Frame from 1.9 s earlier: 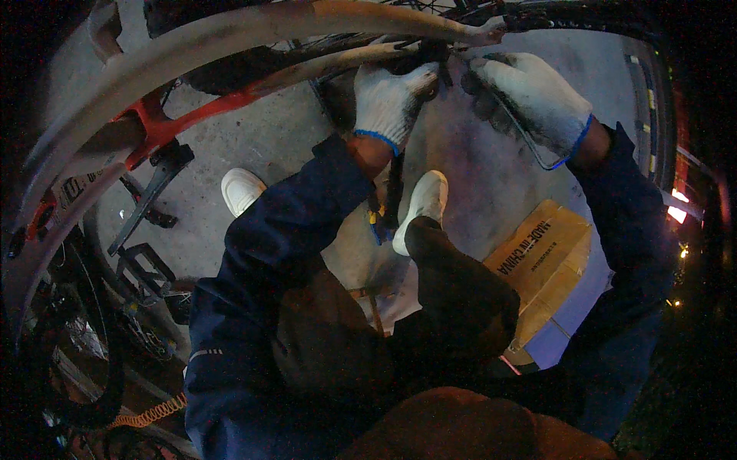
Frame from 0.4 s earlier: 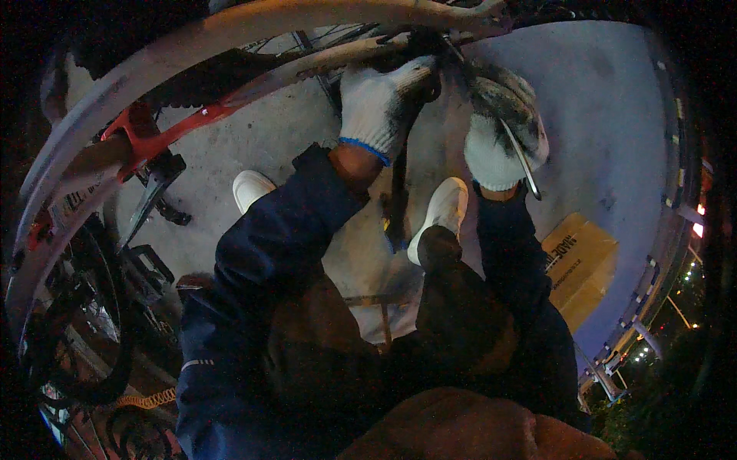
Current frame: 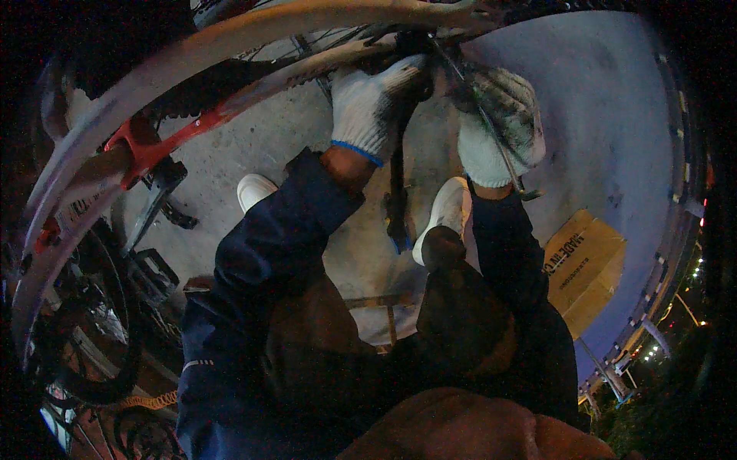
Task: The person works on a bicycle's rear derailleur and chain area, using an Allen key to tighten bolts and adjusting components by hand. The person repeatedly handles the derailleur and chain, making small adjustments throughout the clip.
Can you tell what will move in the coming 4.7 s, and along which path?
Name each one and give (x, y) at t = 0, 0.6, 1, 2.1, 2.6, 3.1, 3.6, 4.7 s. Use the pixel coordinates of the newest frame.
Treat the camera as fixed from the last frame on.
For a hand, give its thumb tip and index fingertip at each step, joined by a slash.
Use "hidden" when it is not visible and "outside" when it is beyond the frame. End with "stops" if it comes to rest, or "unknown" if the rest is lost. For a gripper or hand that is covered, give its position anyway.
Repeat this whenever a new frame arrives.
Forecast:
silver L-shaped Allen key: (488, 121) (499, 120) (480, 130) (499, 114) (490, 122) (489, 116) (503, 115) (478, 124)
left hand: (414, 89)/(424, 65) (401, 90)/(417, 69) (399, 94)/(415, 72) (425, 70)/(424, 57) (427, 73)/(424, 58) (427, 69)/(426, 58) (426, 69)/(422, 56) (412, 78)/(416, 58)
right hand: (479, 99)/(486, 73) (470, 102)/(465, 78) (464, 106)/(459, 83) (517, 110)/(497, 73) (479, 109)/(477, 90) (476, 122)/(498, 95) (515, 132)/(497, 93) (474, 119)/(476, 99)

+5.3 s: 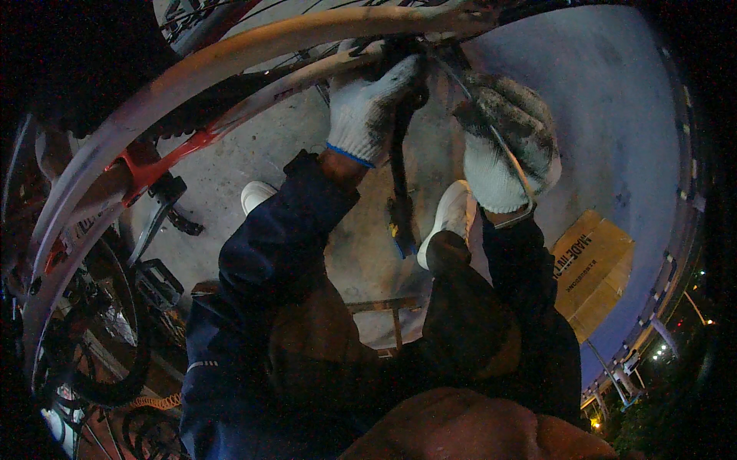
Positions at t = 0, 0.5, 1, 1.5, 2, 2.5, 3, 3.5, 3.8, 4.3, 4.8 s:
silver L-shaped Allen key: (493, 132) (480, 121) (479, 121) (489, 125) (491, 125) (496, 119) (491, 115) (482, 127) (474, 126) (467, 126) (495, 122)
left hand: (404, 90)/(418, 68) (404, 90)/(422, 68) (400, 91)/(419, 64) (400, 95)/(418, 63) (409, 90)/(413, 60) (410, 85)/(416, 61) (405, 93)/(423, 63) (406, 87)/(418, 65) (417, 77)/(416, 63) (405, 75)/(406, 61) (396, 75)/(407, 65)
right hand: (471, 118)/(483, 85) (487, 126)/(481, 82) (488, 124)/(482, 88) (481, 118)/(471, 84) (500, 127)/(486, 84) (531, 129)/(498, 89) (561, 145)/(511, 90) (507, 124)/(489, 82) (463, 136)/(475, 101) (461, 231)/(456, 133) (554, 148)/(481, 131)

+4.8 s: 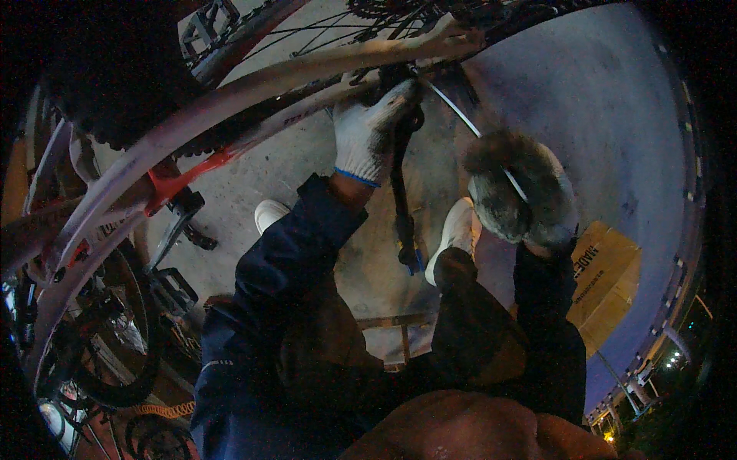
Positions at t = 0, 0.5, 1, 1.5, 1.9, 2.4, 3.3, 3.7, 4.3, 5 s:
silver L-shaped Allen key: (481, 138) (487, 138) (463, 139) (460, 142) (448, 161) (415, 156) (404, 155) (406, 159) (410, 153) (439, 154)
black bicycle kickstand: (397, 170) (397, 174) (396, 174) (397, 174) (391, 167) (386, 171) (387, 181) (379, 187) (386, 168) (401, 164)
left hand: (396, 98)/(407, 88) (401, 97)/(411, 86) (408, 103)/(415, 87) (410, 105)/(409, 88) (381, 102)/(382, 82) (362, 118)/(364, 104) (319, 119)/(326, 115) (307, 122)/(316, 116) (332, 107)/(348, 95) (333, 111)/(362, 99)
right hand: (537, 158)/(470, 148) (521, 220)/(498, 182) (517, 205)/(478, 193) (478, 237)/(473, 198) (455, 256)/(458, 209) (447, 236)/(433, 215) (462, 244)/(457, 229) (459, 240)/(454, 223) (455, 238)/(453, 219) (451, 242)/(456, 202)

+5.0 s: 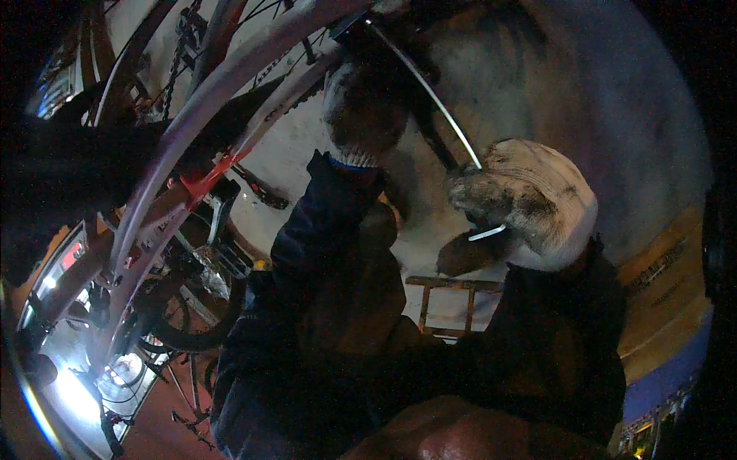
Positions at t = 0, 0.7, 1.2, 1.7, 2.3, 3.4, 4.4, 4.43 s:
silver L-shaped Allen key: (451, 122) (474, 107) (471, 107) (464, 108) (469, 114) (437, 134) stops
black bicycle kickstand: (428, 129) (445, 118) (439, 130) (424, 134) (419, 135) stops
left hand: (337, 82)/(364, 62) (363, 62)/(384, 40) (365, 62)/(381, 33) (401, 71)/(400, 42) (388, 62)/(396, 39) (386, 54)/(395, 30) (399, 72)/(404, 48) (402, 74)/(406, 50)
right hand: (462, 241)/(461, 192) (487, 239)/(484, 179) (483, 220)/(480, 182) (484, 240)/(487, 196) (492, 132)/(467, 104) (451, 53)/(448, 28) (440, 52)/(425, 28) (439, 52)/(424, 30)

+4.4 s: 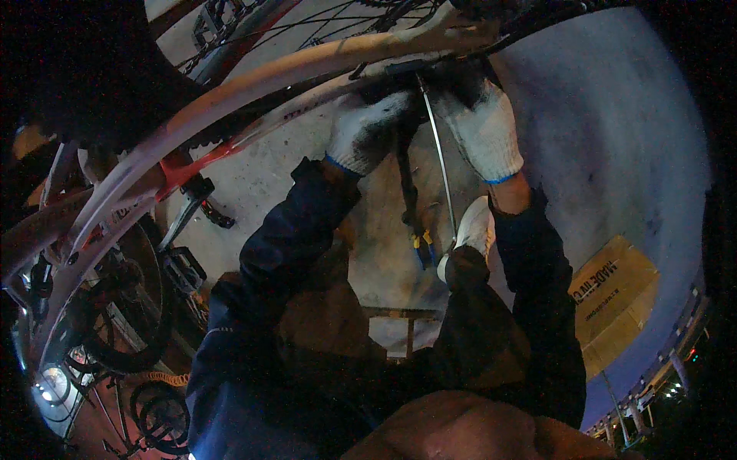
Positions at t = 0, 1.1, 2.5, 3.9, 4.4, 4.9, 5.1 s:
black bicycle kickstand: (404, 161) (403, 171) (428, 169) (428, 164) (430, 167) (428, 164) (412, 160)
left hand: (403, 109)/(410, 90) (380, 102)/(397, 77) (395, 101)/(411, 75) (385, 92)/(397, 77) (378, 99)/(398, 78) (394, 103)/(405, 81) (381, 99)/(396, 81)
right hand: (437, 97)/(429, 77) (422, 114)/(418, 84) (453, 123)/(443, 100) (431, 101)/(426, 87) (434, 99)/(435, 80) (430, 91)/(444, 68) (429, 87)/(446, 64)

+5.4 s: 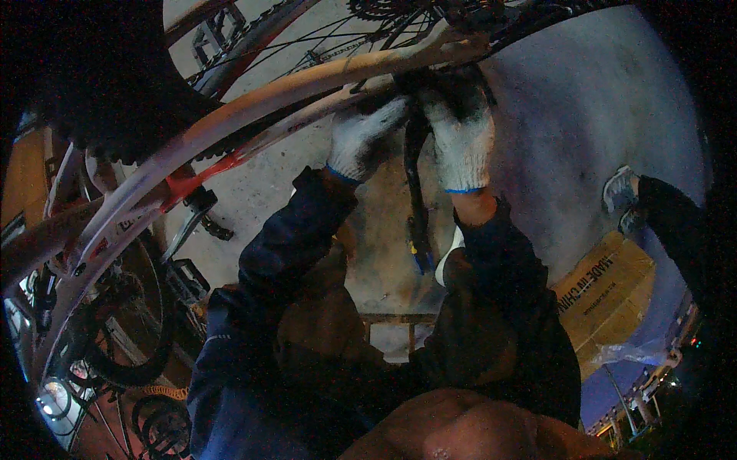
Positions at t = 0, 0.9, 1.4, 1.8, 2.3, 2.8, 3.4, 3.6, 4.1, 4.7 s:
black bicycle kickstand: (411, 167) (396, 154) (397, 154) (396, 160) (402, 164) (403, 164) (404, 183) (409, 171) (407, 167) (414, 148)
left hand: (392, 123)/(402, 100) (399, 104)/(399, 83) (399, 110)/(397, 92) (391, 108)/(399, 93) (397, 121)/(399, 97) (360, 125)/(337, 94) (384, 77)/(369, 48) (389, 82)/(365, 63) (340, 76)/(324, 68) (388, 93)/(375, 61)
right hand: (423, 98)/(436, 72) (420, 96)/(425, 76) (423, 93)/(423, 69) (420, 106)/(416, 83) (420, 104)/(413, 84) (425, 100)/(422, 74) (413, 100)/(408, 80) (410, 98)/(405, 78) (406, 97)/(399, 78) (400, 90)/(402, 64)

